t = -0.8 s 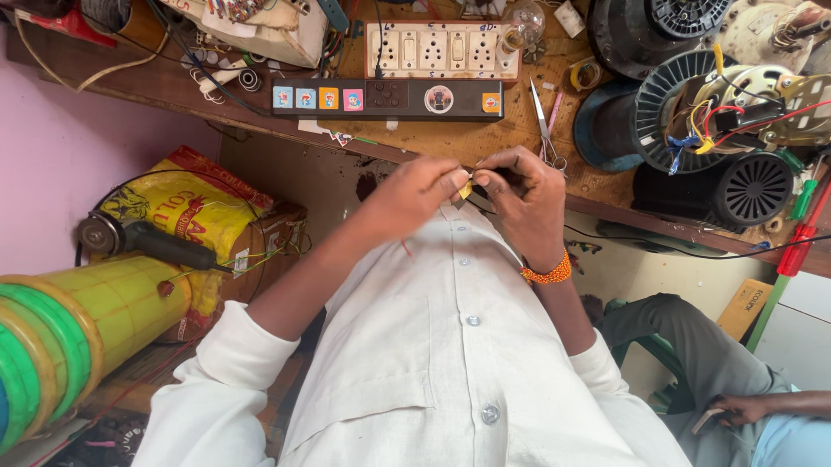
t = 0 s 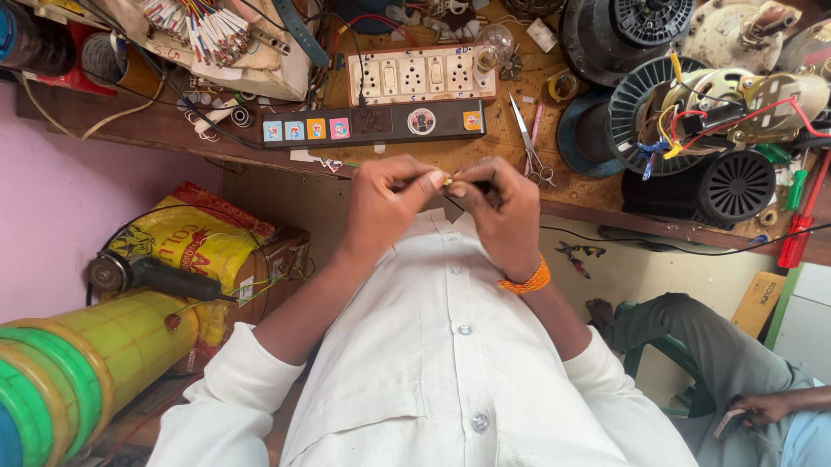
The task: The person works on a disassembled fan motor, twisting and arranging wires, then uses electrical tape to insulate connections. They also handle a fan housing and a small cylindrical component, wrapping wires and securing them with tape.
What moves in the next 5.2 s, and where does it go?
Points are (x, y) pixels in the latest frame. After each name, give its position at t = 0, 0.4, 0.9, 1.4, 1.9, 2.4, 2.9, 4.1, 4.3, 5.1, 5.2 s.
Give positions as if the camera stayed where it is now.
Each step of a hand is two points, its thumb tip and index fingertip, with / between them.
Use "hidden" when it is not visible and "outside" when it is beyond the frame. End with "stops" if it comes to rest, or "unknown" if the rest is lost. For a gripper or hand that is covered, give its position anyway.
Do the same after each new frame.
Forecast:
black cylindrical fan motor housing: (701, 188) (701, 188) (701, 188) (701, 188) (701, 188) (701, 188) (701, 188) (557, 278) (595, 268) (619, 367) (623, 369)
black cord with yellow-taped red wire ends: (448, 183) (452, 177) (462, 190) (469, 181) (505, 207) (568, 290) (588, 367) outside (775, 411) (773, 345) (776, 348)
left hand: (441, 176)/(443, 174) (438, 174)/(435, 158) (446, 199)/(442, 193) (444, 192)/(449, 185) (452, 214)/(437, 219) (498, 295)/(496, 294) (588, 373)/(566, 357) (580, 317)/(585, 241) (530, 346)/(536, 261) (553, 449)/(568, 373) (557, 453)/(573, 376)
right hand: (456, 183)/(462, 180) (460, 177)/(462, 178) (458, 197)/(466, 177) (464, 191)/(466, 147) (528, 216)/(526, 193) (577, 298)/(568, 275) (602, 372)/(595, 368) outside (817, 422)/(812, 414) (623, 333)/(602, 309) (636, 335)/(615, 310)

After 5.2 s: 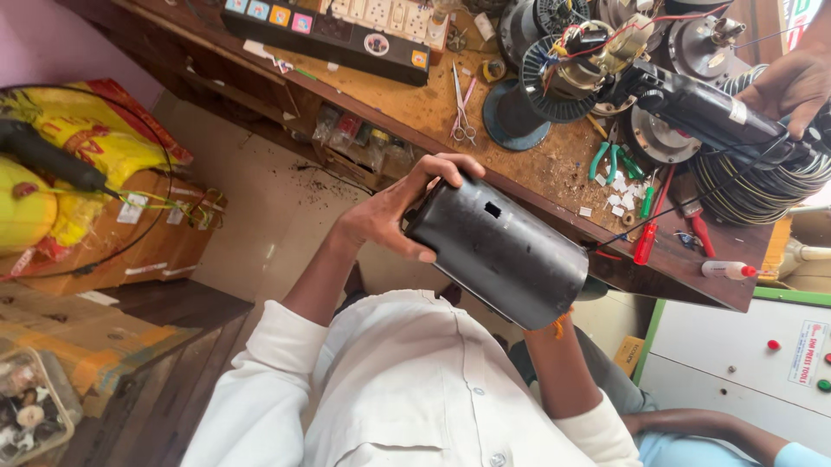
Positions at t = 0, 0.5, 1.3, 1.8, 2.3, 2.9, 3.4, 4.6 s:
black cylindrical fan motor housing: (499, 249) (503, 258) (520, 258) (504, 256) (502, 235) (508, 225) (521, 224) (536, 330)
black cord with yellow-taped red wire ends: (610, 240) (604, 229) (610, 224) (601, 226) (590, 234) (586, 230) (600, 235) (663, 334)
left hand: (429, 266)/(451, 184) (432, 290)/(464, 204) (450, 293)/(488, 203) (437, 279)/(479, 159) (491, 205)/(498, 189) (481, 198)/(476, 153) (455, 192)/(483, 151) (572, 280)/(572, 292)
right hand: (513, 235)/(500, 218) (543, 256)/(531, 237) (553, 255)/(535, 235) (520, 234)/(500, 217) (492, 207)/(471, 191) (532, 195)/(507, 178) (527, 193)/(500, 172) (642, 333)/(628, 330)

